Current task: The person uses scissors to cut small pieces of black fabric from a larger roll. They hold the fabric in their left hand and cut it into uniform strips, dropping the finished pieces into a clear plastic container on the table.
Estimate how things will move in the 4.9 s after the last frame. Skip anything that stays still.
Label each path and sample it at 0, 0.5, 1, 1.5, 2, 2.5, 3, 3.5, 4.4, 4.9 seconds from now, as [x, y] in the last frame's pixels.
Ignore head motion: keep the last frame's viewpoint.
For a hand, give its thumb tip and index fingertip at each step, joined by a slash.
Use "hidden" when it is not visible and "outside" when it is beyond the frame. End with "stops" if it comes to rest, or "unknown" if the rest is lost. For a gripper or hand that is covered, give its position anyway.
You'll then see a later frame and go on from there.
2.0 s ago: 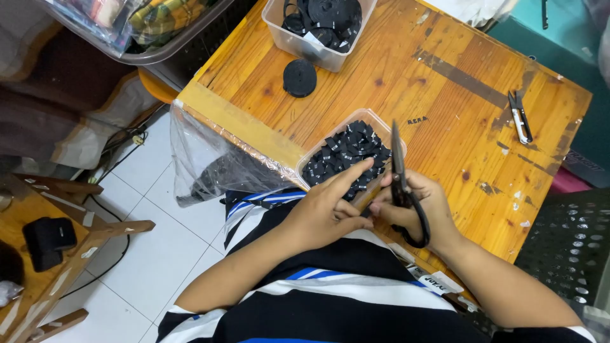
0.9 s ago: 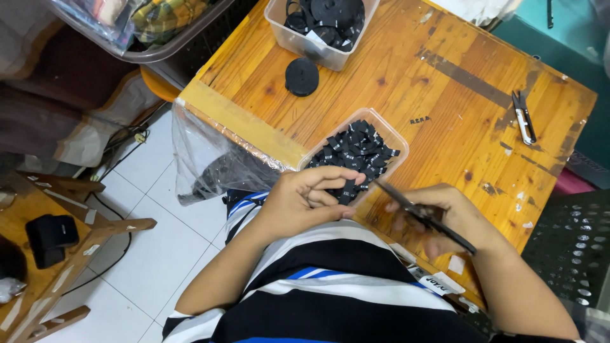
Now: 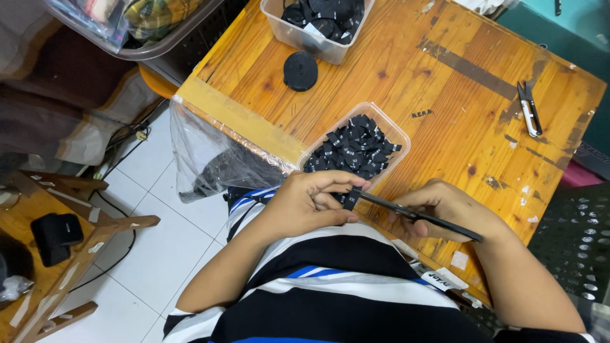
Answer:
large black scissors: [411, 213] [410, 215] [407, 215] [414, 192] [413, 187] [402, 189] [417, 181] [412, 174] [405, 220] [404, 218]
black fabric strip with white print: [350, 199] [348, 202] [346, 202] [343, 203] [344, 205] [363, 203] [373, 202] [369, 210] [342, 198] [344, 202]
left hand: [355, 222]/[363, 183] [351, 222]/[360, 189] [351, 221]/[358, 187] [348, 221]/[345, 154] [348, 225]/[348, 157] [364, 221]/[362, 151] [368, 222]/[365, 175] [368, 230]/[382, 203] [346, 222]/[352, 181] [347, 226]/[353, 188]
right hand: [418, 236]/[383, 220] [417, 233]/[385, 223] [412, 239]/[390, 225] [418, 212]/[397, 202] [416, 205]/[399, 195] [374, 217]/[379, 191] [381, 198]/[396, 177] [379, 198]/[386, 165] [415, 258]/[379, 222] [410, 247]/[379, 228]

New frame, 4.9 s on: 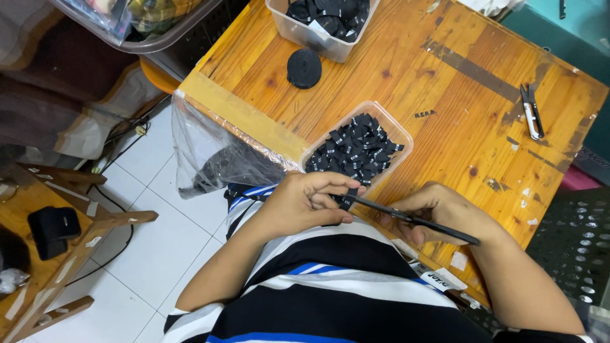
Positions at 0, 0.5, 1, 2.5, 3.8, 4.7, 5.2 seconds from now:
large black scissors: [406, 217] [406, 217] [412, 197] [413, 174] [412, 214] [408, 215] [407, 211]
black fabric strip with white print: [347, 200] [347, 202] [345, 203] [372, 209] [351, 195] stops
left hand: [349, 223]/[356, 186] [350, 224]/[357, 186] [351, 222]/[355, 165] [370, 229]/[380, 205] [354, 215]/[360, 182] [353, 217]/[359, 187] [353, 213]/[359, 177]
right hand: [412, 245]/[381, 226] [408, 240]/[383, 225] [414, 220]/[392, 201] [374, 194]/[389, 171] [408, 243]/[386, 221] [403, 237]/[386, 220] [400, 235]/[387, 216]

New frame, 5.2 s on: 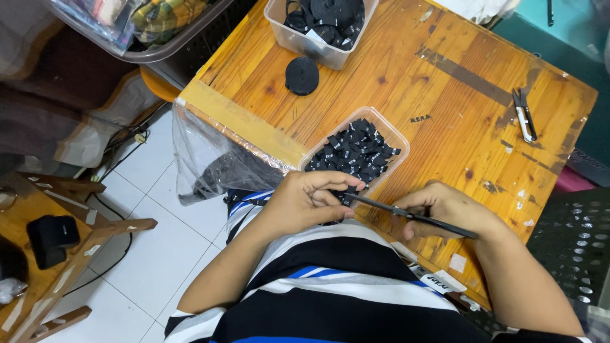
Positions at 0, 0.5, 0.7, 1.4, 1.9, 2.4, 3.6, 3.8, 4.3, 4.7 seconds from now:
large black scissors: [405, 213] [417, 189] [418, 187] [417, 188] [417, 181] [403, 186] [410, 174] [414, 170] [409, 175] [411, 175]
black fabric strip with white print: [347, 199] [345, 202] [344, 199] [344, 197] [348, 200] [368, 206] [373, 203] stops
left hand: [352, 216]/[357, 180] [350, 218]/[352, 149] [349, 209]/[353, 167] [354, 206]/[356, 159] [355, 208]/[356, 151] [375, 214]/[379, 173] [374, 210]/[372, 204] stops
right hand: [398, 237]/[385, 218] [409, 205]/[401, 199] [408, 202]/[402, 196] [407, 202]/[400, 196] [407, 193]/[399, 184] [366, 208]/[378, 183] [375, 198]/[387, 168] [380, 193]/[392, 165] [373, 207]/[386, 171] [372, 203]/[385, 169]

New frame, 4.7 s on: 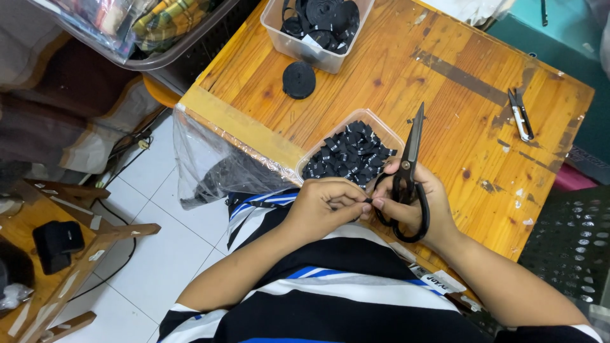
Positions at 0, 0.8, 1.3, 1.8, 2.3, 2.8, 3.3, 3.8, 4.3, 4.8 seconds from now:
large black scissors: [406, 174] [398, 196] [386, 209] [383, 206] [383, 206] [382, 204] [382, 203] [382, 203] [397, 188] [412, 179]
black fabric strip with white print: [368, 201] [346, 187] [345, 177] [342, 175] [341, 175] [341, 173] [341, 174] [341, 173] [345, 176] [373, 194]
left hand: [368, 207]/[369, 200] [347, 186]/[350, 176] [344, 180]/[346, 171] [342, 176]/[343, 170] [342, 175]/[344, 171] [341, 174]/[343, 170] [342, 174]/[343, 170] [342, 174]/[343, 170] [343, 175]/[345, 170] [377, 201]/[374, 186]
right hand: [369, 202]/[381, 168] [386, 244]/[380, 199] [385, 259]/[367, 210] [376, 250]/[362, 210] [373, 229]/[365, 210] [369, 225]/[364, 210] [368, 219]/[363, 205] [367, 220]/[363, 204] [375, 201]/[375, 184] [376, 201]/[390, 175]

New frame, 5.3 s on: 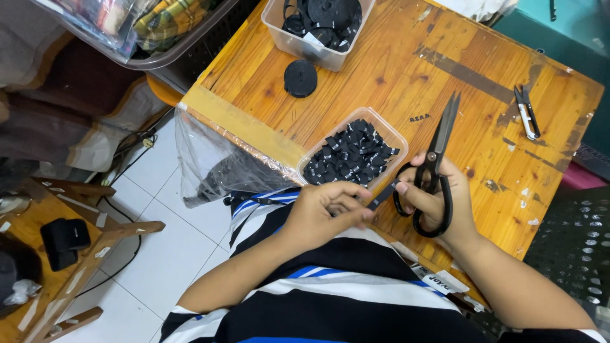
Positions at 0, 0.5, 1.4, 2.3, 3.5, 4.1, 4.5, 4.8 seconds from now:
large black scissors: [431, 166] [417, 171] [420, 212] [419, 213] [414, 175] [397, 189] [408, 180] [408, 175]
black fabric strip with white print: [380, 198] [375, 209] [351, 198] [352, 201] [345, 201] [368, 202] [373, 202] [373, 208]
left hand: [370, 217]/[372, 196] [371, 233]/[388, 204] [356, 219]/[367, 185] [356, 220]/[367, 191] [349, 206]/[350, 138] [368, 220]/[367, 153] [368, 218]/[370, 180] [371, 225]/[378, 197]
right hand: [394, 187]/[412, 162] [390, 189]/[398, 165] [415, 222]/[396, 218] [421, 222]/[390, 218] [410, 186]/[397, 175] [364, 211]/[372, 185] [374, 198]/[386, 175] [375, 190]/[384, 170]

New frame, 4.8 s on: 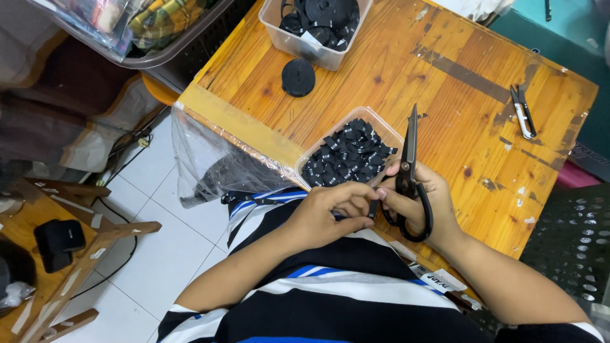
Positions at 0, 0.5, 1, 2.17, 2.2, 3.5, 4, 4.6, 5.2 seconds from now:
large black scissors: [407, 174] [418, 178] [415, 212] [407, 215] [407, 215] [404, 212] [403, 212] [402, 213] [413, 189]
black fabric strip with white print: [373, 207] [359, 204] [341, 198] [350, 211] [350, 211] [349, 209] [349, 209] [346, 208] [340, 211]
left hand: [370, 224]/[377, 196] [362, 220]/[369, 195] [346, 210]/[349, 180] [354, 222]/[365, 195] [355, 223]/[365, 195] [352, 220]/[362, 192] [352, 220]/[361, 192] [349, 219]/[360, 190] [343, 220]/[344, 150]
right hand: [374, 189]/[383, 169] [391, 207]/[395, 174] [415, 249]/[392, 215] [406, 238]/[389, 227] [407, 239]/[389, 228] [405, 234]/[384, 221] [401, 235]/[380, 221] [400, 235]/[385, 221] [404, 206]/[395, 199]

